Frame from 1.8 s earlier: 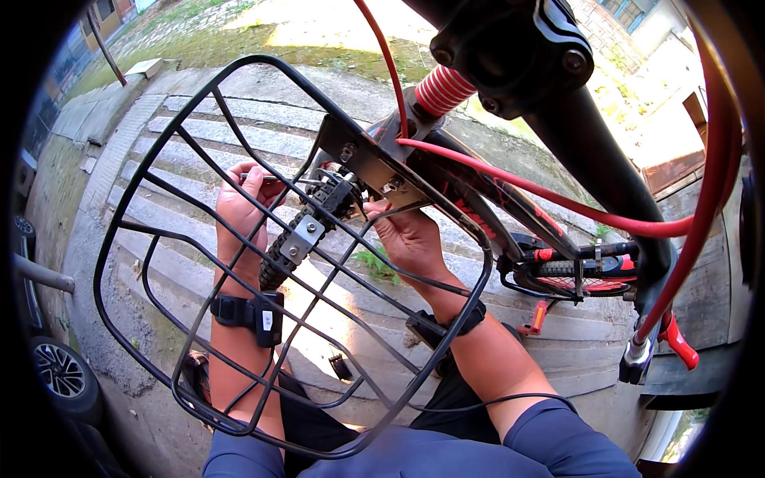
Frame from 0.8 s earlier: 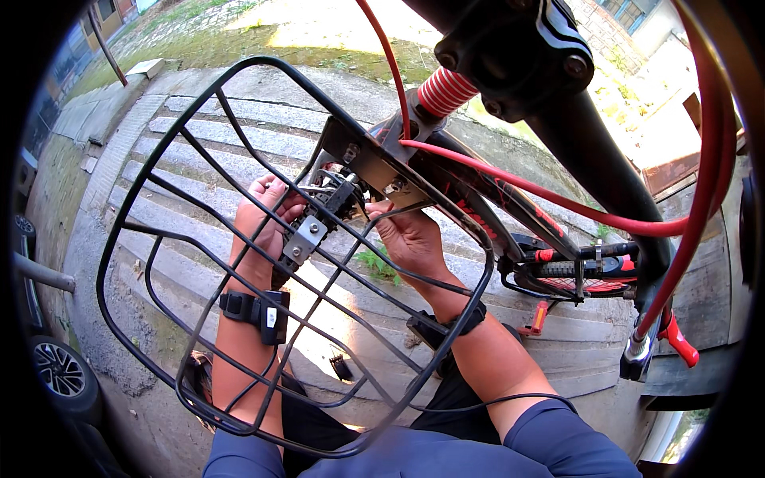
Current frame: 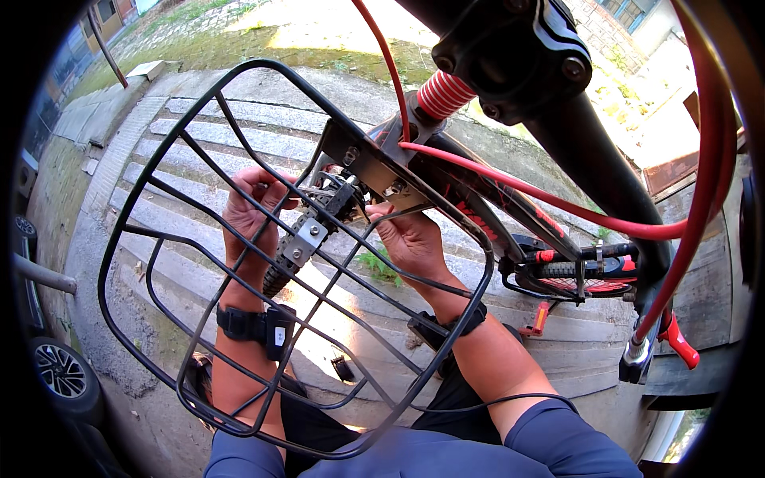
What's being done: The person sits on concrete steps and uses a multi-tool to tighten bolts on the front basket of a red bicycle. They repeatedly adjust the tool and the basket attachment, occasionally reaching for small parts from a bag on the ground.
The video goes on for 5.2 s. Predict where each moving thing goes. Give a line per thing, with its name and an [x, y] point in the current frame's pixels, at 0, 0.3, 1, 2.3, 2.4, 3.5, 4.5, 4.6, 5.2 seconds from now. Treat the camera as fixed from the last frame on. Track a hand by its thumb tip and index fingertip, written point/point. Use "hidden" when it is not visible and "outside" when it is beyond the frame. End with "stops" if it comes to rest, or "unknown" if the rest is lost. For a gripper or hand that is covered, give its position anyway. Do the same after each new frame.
small silver wrench: [296, 189] [294, 189] [291, 190] [292, 192] [293, 192] [293, 192] [288, 261] [295, 269] [318, 268]
left hand: [276, 184]/[273, 176] [273, 176]/[272, 174] [267, 176]/[267, 172] [270, 184]/[268, 179] [273, 186]/[270, 181] [271, 184]/[268, 179] [298, 199]/[313, 201] [303, 200]/[329, 203] [305, 196]/[338, 184]

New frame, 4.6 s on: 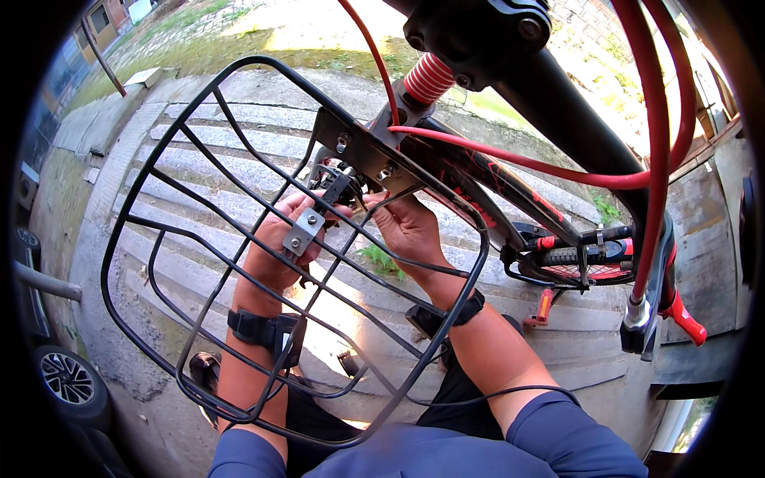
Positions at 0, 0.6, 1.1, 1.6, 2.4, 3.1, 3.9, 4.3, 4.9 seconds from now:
small silver wrench: [299, 263] [321, 260] [301, 268] [298, 305] [317, 350] [331, 344] [327, 345] [335, 334] [378, 334]
left hand: [305, 195]/[331, 197] [307, 190]/[339, 178] [295, 204]/[308, 197] [280, 260]/[290, 253] [282, 351]/[295, 344] [311, 367]/[312, 353] [322, 375]/[328, 364] [298, 364]/[294, 350] [259, 388]/[250, 365]
right hand: [370, 210]/[367, 202] [373, 208]/[371, 202] [375, 209]/[375, 195] [381, 249]/[402, 206] [349, 384]/[345, 386] [368, 371]/[358, 368] [373, 369]/[359, 366] [370, 355]/[361, 351] [378, 347]/[375, 347]

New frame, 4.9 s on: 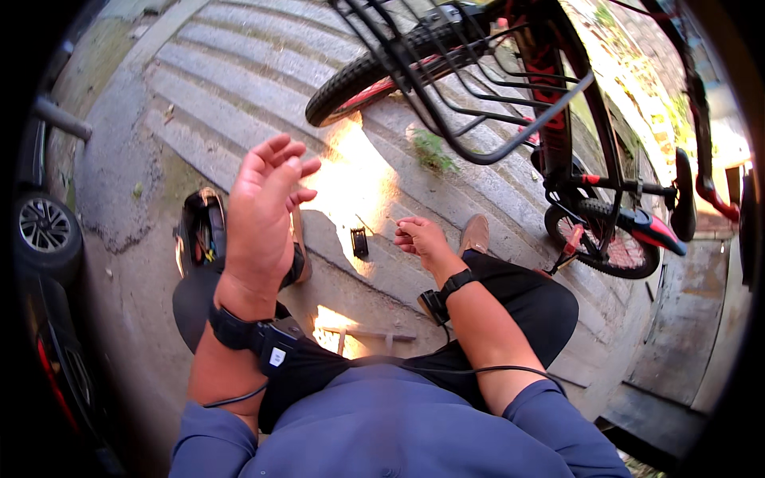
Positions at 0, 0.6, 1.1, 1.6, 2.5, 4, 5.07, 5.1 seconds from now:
black folding multi-tool: [359, 243] [359, 243] [359, 243] [355, 238] [362, 234] outside stops
left hand: [289, 163]/[290, 140] [237, 181]/[241, 168] [241, 194]/[245, 183] [253, 197]/[258, 186] [250, 152]/[260, 139] [388, 49]/[400, 55] [411, 46]/[426, 49] [413, 45]/[429, 48]
right hand: [399, 226]/[395, 226] [389, 240]/[386, 234] [383, 250]/[392, 241] [356, 256]/[376, 245] [373, 258]/[364, 241] [479, 34]/[490, 3] [481, 26]/[497, 8] [480, 25]/[497, 9]

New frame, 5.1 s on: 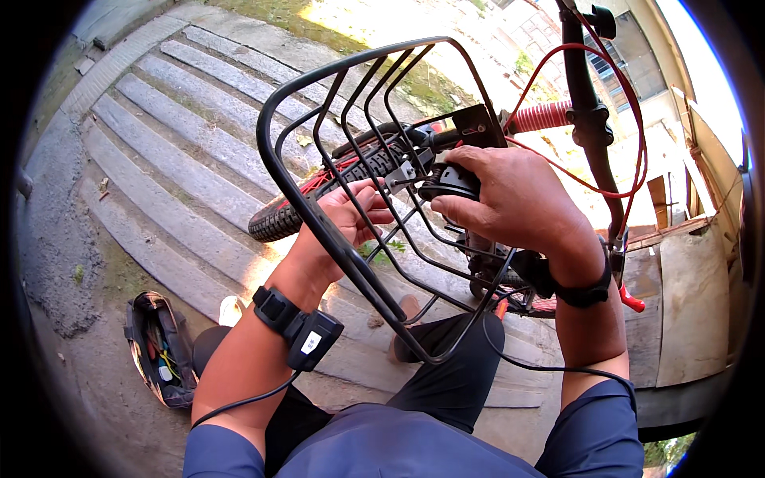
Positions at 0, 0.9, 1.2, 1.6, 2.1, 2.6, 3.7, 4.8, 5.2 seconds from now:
left hand: [370, 187]/[382, 184] [385, 182]/[392, 185] stops
right hand: [445, 201]/[459, 169] [434, 200]/[452, 171] [440, 203]/[449, 166] [450, 215]/[442, 168] [443, 192]/[452, 165] [449, 203]/[452, 163] [445, 204]/[446, 167] [447, 177]/[467, 157] [459, 207]/[455, 160]

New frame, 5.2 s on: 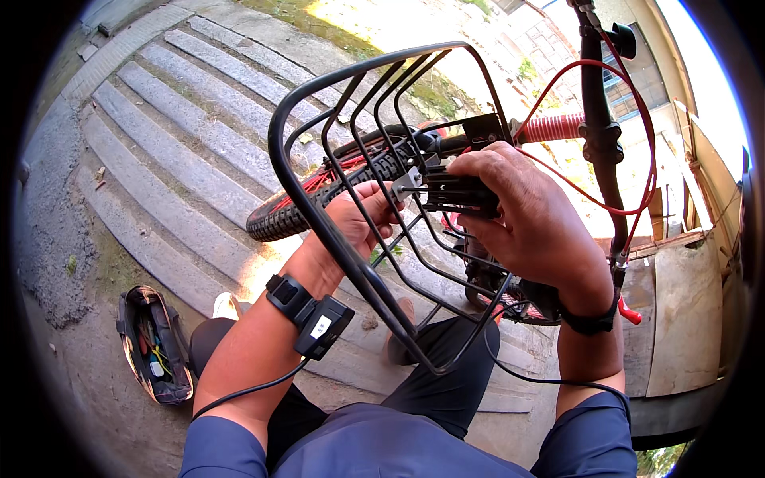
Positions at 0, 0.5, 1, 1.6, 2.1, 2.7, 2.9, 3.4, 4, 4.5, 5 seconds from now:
right hand: [466, 215]/[466, 168] [462, 213]/[452, 162] [453, 192]/[472, 166] [490, 219]/[469, 163] [467, 208]/[479, 136] [477, 211]/[457, 185] [474, 214]/[456, 190] [450, 210]/[454, 174] [464, 208]/[455, 165] [477, 204]/[453, 163] [475, 204]/[452, 162]

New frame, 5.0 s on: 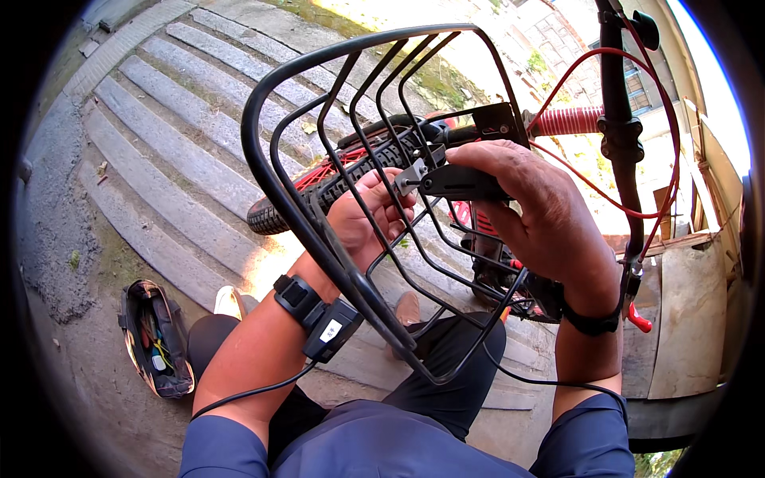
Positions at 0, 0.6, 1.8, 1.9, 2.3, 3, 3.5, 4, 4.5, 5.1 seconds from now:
right hand: [486, 202]/[462, 156] [488, 197]/[466, 153] [497, 196]/[470, 157] [500, 194]/[470, 155] [489, 196]/[467, 153] stops

